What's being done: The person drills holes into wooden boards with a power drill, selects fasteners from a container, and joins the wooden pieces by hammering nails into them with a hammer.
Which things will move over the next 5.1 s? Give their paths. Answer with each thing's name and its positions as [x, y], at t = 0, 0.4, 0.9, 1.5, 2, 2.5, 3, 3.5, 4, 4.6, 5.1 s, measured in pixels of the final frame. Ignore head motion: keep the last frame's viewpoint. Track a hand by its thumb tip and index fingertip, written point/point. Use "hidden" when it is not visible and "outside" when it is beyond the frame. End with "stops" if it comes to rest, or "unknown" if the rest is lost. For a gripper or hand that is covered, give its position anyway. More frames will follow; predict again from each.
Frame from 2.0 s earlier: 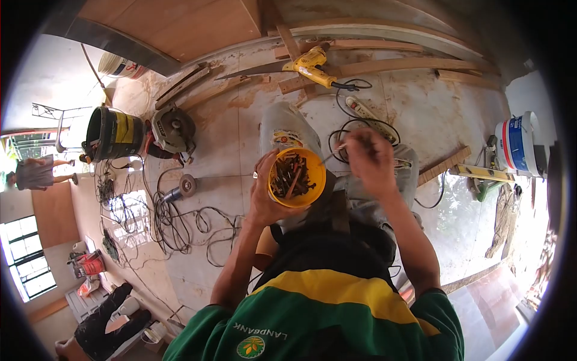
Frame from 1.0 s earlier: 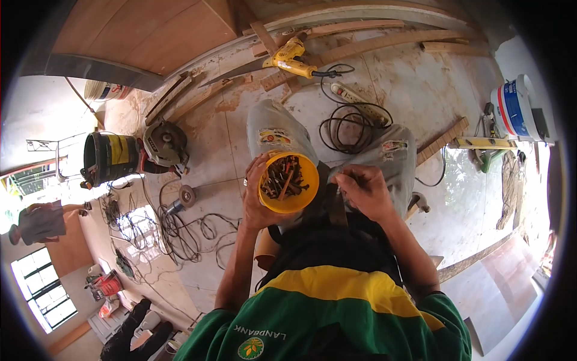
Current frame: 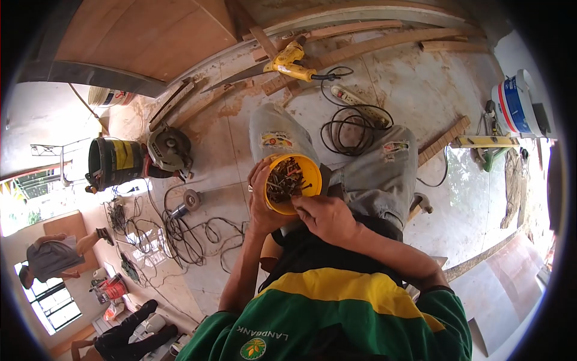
yellow plastic container of fasteners: [292, 183] [286, 184] [292, 183] [287, 183] [290, 183] [288, 183] [283, 182] [280, 179] [252, 116] [264, 99] [262, 104]
long metal nail: [295, 198] [295, 202] [297, 194] [309, 170] [303, 163] [299, 191] [301, 199] [316, 176] hidden hidden hidden
left hand: [307, 202]/[269, 168] [301, 209]/[259, 168] [304, 202]/[271, 165] [303, 203]/[265, 164] [306, 203]/[273, 166] [304, 205]/[261, 166] [303, 209]/[257, 165] [301, 206]/[252, 165] [285, 150]/[204, 115] [293, 140]/[209, 101] [292, 140]/[211, 101]
right hand: [300, 210]/[299, 201] [311, 219]/[302, 205] [310, 206]/[302, 198] [316, 179]/[314, 170] [309, 172]/[311, 163] [307, 201]/[307, 195] [311, 214]/[305, 200] [332, 184]/[333, 180] [365, 168]/[362, 178] [360, 169]/[359, 181] [350, 168]/[352, 185]

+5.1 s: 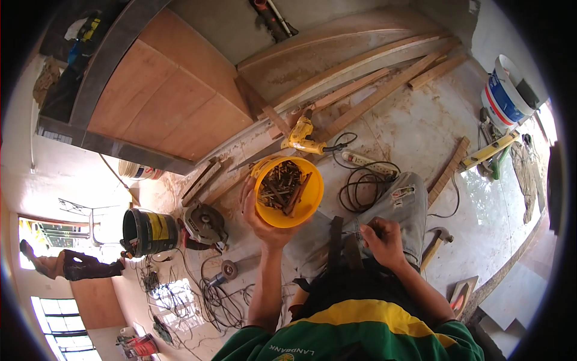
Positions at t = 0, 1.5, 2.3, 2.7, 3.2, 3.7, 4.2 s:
yellow plastic container of fasteners: [287, 191] [303, 209] [315, 221] [315, 222] [300, 219] [105, 134] [69, 93]
long metal nail: hidden [322, 208] [342, 187] [336, 195] hidden hidden hidden
left hand: [313, 214]/[249, 193] [325, 228]/[275, 206] [334, 241]/[286, 211] [335, 243]/[290, 209] [319, 241]/[277, 207] [114, 129]/[89, 144] [69, 81]/[54, 114]
right hand: [362, 226]/[366, 239] [325, 216]/[331, 205] [351, 193]/[350, 187] [342, 196]/[344, 188] [332, 205]/[334, 203] [351, 205]/[352, 199] [349, 182]/[355, 181]

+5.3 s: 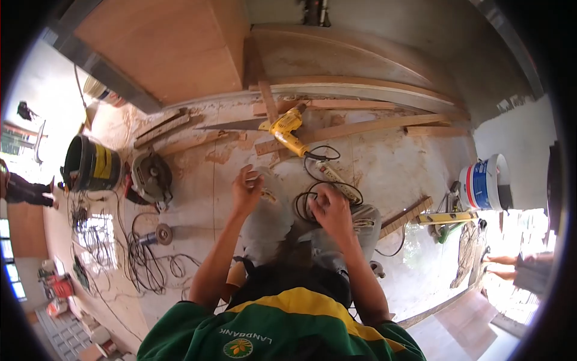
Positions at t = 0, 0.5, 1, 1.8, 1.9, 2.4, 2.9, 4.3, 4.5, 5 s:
yellow power drill: [287, 127] [285, 124] [284, 124] [281, 140] [278, 138] [269, 141] [257, 140] [247, 137] [238, 137] [242, 135]
left hand: [261, 178]/[250, 165] [286, 172]/[292, 173] [288, 176]/[292, 171] [282, 131]/[298, 136] [273, 127]/[296, 133] [257, 145]/[281, 140] [308, 146]/[302, 138] [295, 145]/[295, 143] [301, 145]/[300, 143] [279, 143]/[282, 142]
right hand: [311, 202]/[318, 193] [289, 151]/[299, 126] [293, 149]/[297, 122] [286, 171]/[298, 132] [288, 166]/[292, 129] [275, 160]/[272, 132] [271, 159]/[269, 133] [254, 151]/[262, 124] [244, 150]/[250, 126] [247, 146]/[258, 130]

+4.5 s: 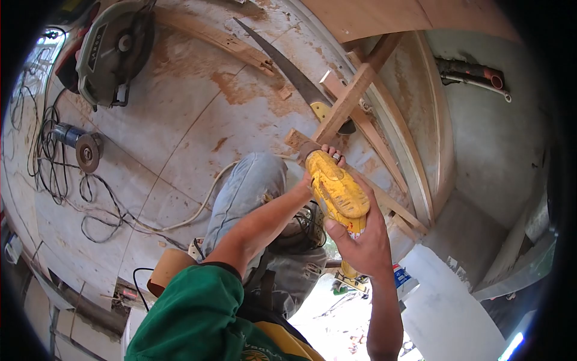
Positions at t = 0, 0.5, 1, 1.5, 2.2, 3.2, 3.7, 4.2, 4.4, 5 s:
right hand: [328, 220]/[354, 173] [338, 224]/[356, 189] [333, 223]/[352, 189] [330, 223]/[352, 189] [329, 216]/[351, 177] [335, 213]/[356, 172] unknown

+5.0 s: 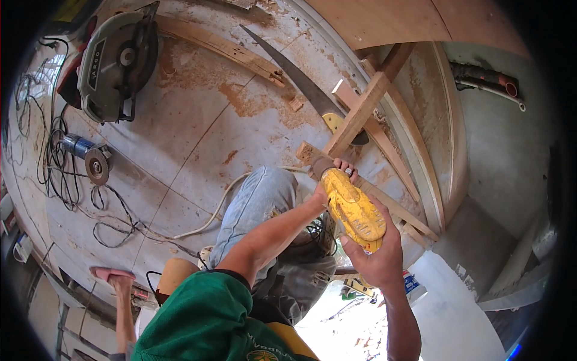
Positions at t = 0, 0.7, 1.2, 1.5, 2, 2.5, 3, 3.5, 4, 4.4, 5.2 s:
left hand: [336, 167]/[338, 170] [335, 167]/[338, 169] [335, 166]/[338, 169] [334, 167]/[337, 169] [351, 176]/[351, 173] [337, 166]/[338, 170] [335, 164]/[336, 169] [334, 162]/[336, 166] [337, 167]/[338, 169] stops

